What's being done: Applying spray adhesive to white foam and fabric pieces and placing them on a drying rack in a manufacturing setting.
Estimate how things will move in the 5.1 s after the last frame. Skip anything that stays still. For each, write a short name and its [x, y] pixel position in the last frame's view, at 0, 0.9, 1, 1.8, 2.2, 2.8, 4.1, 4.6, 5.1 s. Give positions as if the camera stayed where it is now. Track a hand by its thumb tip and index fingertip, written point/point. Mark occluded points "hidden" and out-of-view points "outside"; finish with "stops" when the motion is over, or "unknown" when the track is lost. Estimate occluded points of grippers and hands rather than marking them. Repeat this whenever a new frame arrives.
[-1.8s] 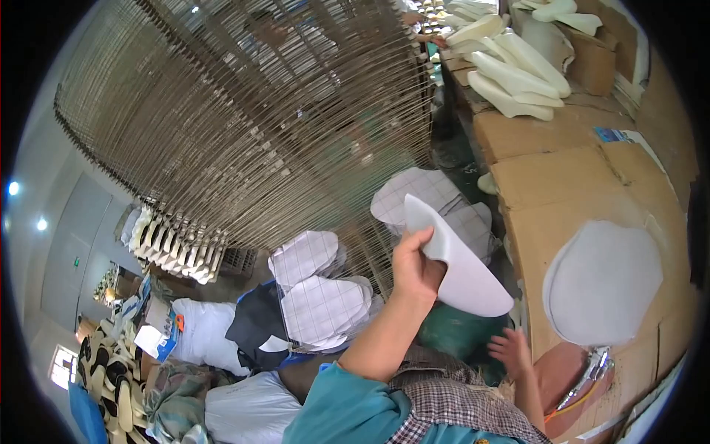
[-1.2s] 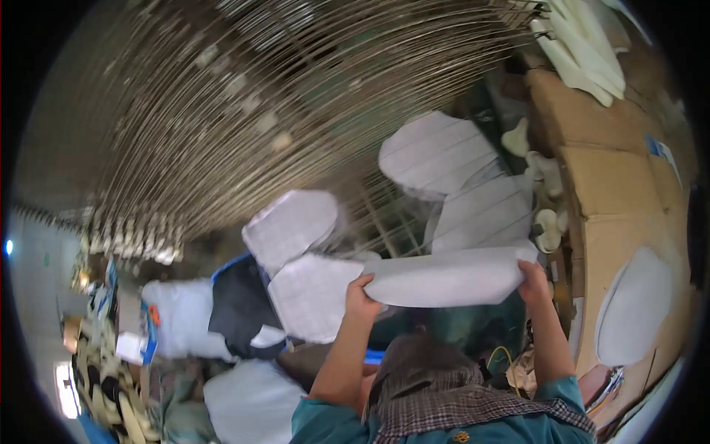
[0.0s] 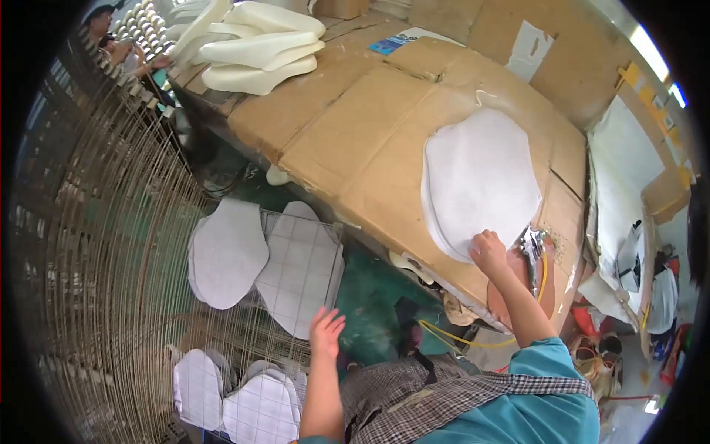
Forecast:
white fabric piece: [483, 180] [476, 194] [470, 197] [363, 307] [295, 292] [300, 265] stops
metal spray gun: [534, 250] [534, 250] [534, 250] [534, 250] [534, 250] [534, 250] [602, 321] [602, 345] [606, 353]
left hand: [328, 316]/[323, 307] [433, 260]/[433, 256] [430, 260]/[428, 255] [328, 381]/[324, 368] [288, 364]/[279, 357] [310, 348]/[297, 348] [318, 327]/[321, 321] [372, 304]/[371, 298] [362, 322]/[362, 319]
right hand: [474, 250]/[477, 243] [453, 263]/[455, 261] [447, 273]/[449, 270] [429, 240]/[429, 239] [314, 221]/[313, 220] [414, 260]/[410, 250] [580, 337]/[582, 314] [579, 359]/[588, 332] [584, 367]/[590, 340]

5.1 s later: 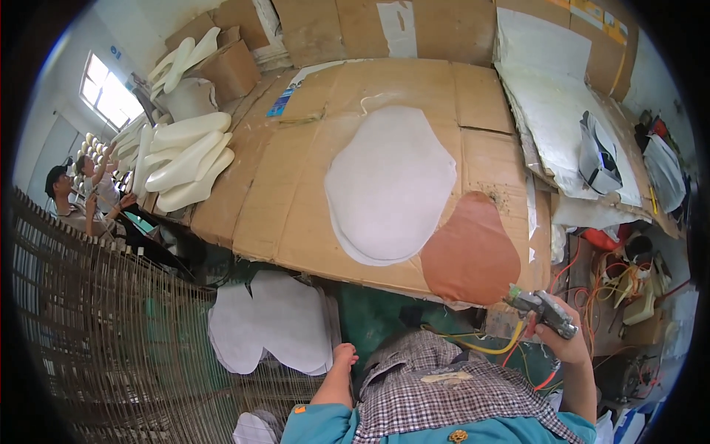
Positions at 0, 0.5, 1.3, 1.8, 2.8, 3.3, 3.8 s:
metal spray gun: [545, 311] [571, 298] [545, 299] [557, 300] [546, 278] [540, 267] [530, 253]
left hand: [353, 348]/[353, 345] [357, 345]/[358, 341] [350, 309]/[350, 304] [357, 254]/[352, 248] [574, 268]/[581, 256] unknown
right hand: [538, 329]/[537, 296] [561, 314]/[564, 283] [537, 318]/[535, 291] [550, 315]/[548, 290] [549, 284]/[551, 274] [539, 279]/[537, 270] [526, 277]/[524, 265]

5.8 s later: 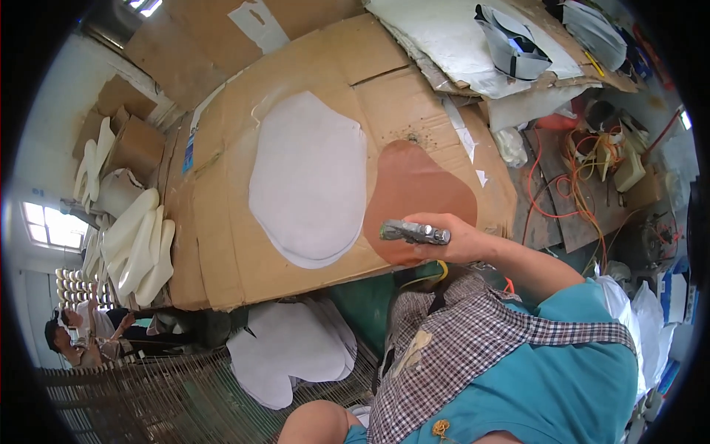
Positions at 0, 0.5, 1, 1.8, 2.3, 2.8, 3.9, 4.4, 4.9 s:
white fabric piece: [307, 175] [307, 175] [307, 175] [307, 175] [307, 175] [307, 176] [265, 195] [200, 372] [218, 393]
metal spray gun: [416, 232] [416, 232] [429, 245] [468, 299] [491, 290] [484, 262] [501, 214] [506, 236] [524, 262]
right hand: [417, 253]/[403, 229] [418, 250]/[404, 229] [431, 264]/[418, 234] [468, 312]/[462, 279] [490, 308]/[482, 276] [485, 285]/[470, 249] [509, 233]/[493, 195] [508, 257]/[496, 212] [518, 281]/[516, 236]

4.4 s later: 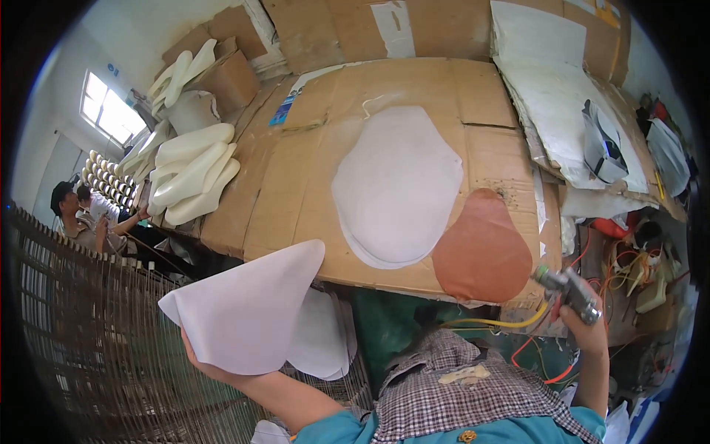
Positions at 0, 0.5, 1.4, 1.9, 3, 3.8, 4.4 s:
white fabric piece: [250, 311] [259, 336] [259, 353] [264, 342] [275, 340] [288, 338] [284, 389]
metal spray gun: [569, 291] [576, 310] [565, 343] [574, 302] [576, 284] [572, 286] [469, 208]
left hand: [190, 330]/[196, 301] [184, 340]/[181, 318] [176, 345]/[178, 329] [188, 342]/[194, 326] [198, 335]/[201, 319] [210, 339]/[220, 320] [225, 429]/[223, 412]
right hand: [562, 309]/[564, 274] [563, 330]/[571, 296] [551, 366]/[556, 329] [561, 324]/[566, 291] [564, 306]/[570, 276] [568, 306]/[566, 276] [384, 289]/[379, 303]

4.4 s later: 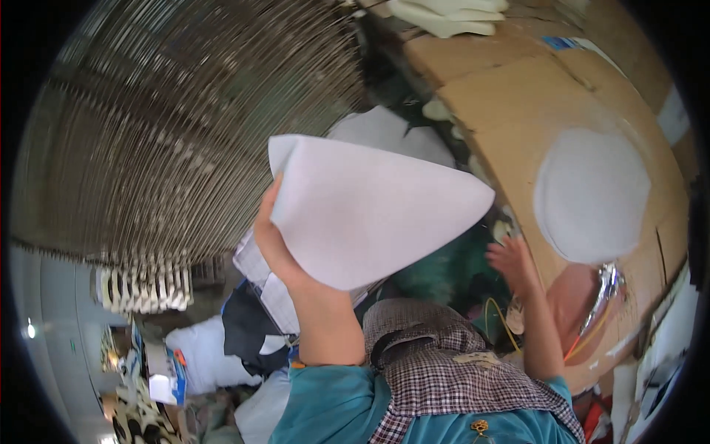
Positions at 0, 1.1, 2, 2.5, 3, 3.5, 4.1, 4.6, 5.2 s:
white fabric piece: [366, 209] [271, 233] stops
white fabric piece: [593, 195] [593, 195] [605, 187] [566, 213] [502, 204] [326, 267] [312, 280] stops
wire rack shelf: hidden hidden hidden hidden hidden hidden [254, 184] [294, 179] hidden
left hand: [287, 188]/[308, 169] [235, 296]/[231, 300] [520, 214]/[520, 210] [512, 221]/[515, 215] [432, 231]/[434, 216] [278, 288]/[279, 279] [186, 239]/[186, 231] [211, 256]/[214, 252] [379, 270]/[382, 271]
right hand: [519, 238]/[499, 240] [310, 254]/[313, 251] [562, 227]/[566, 226] [539, 229]/[544, 225] [571, 209]/[572, 213] [368, 249]/[371, 250] [400, 237]/[401, 237] [421, 245]/[422, 245] [541, 276]/[542, 273]

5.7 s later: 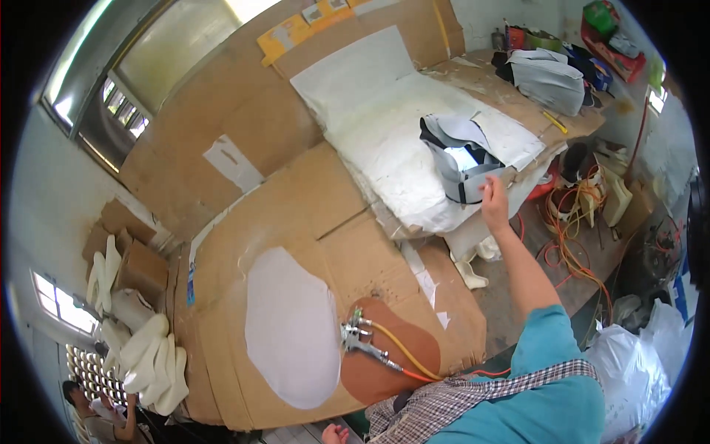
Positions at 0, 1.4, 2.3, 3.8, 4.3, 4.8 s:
metal spray gun: [362, 339] [362, 339] [367, 327] [408, 432] [406, 432] outside
left hand: [335, 424]/[337, 425] [302, 405]/[306, 402] [304, 392]/[297, 392] outside outside/[346, 442] [306, 440]/[303, 438]
right hand: [486, 187]/[485, 179] [416, 251]/[406, 241] [379, 343]/[367, 318] outside/[408, 411] outside/[405, 409] outside/[416, 426]

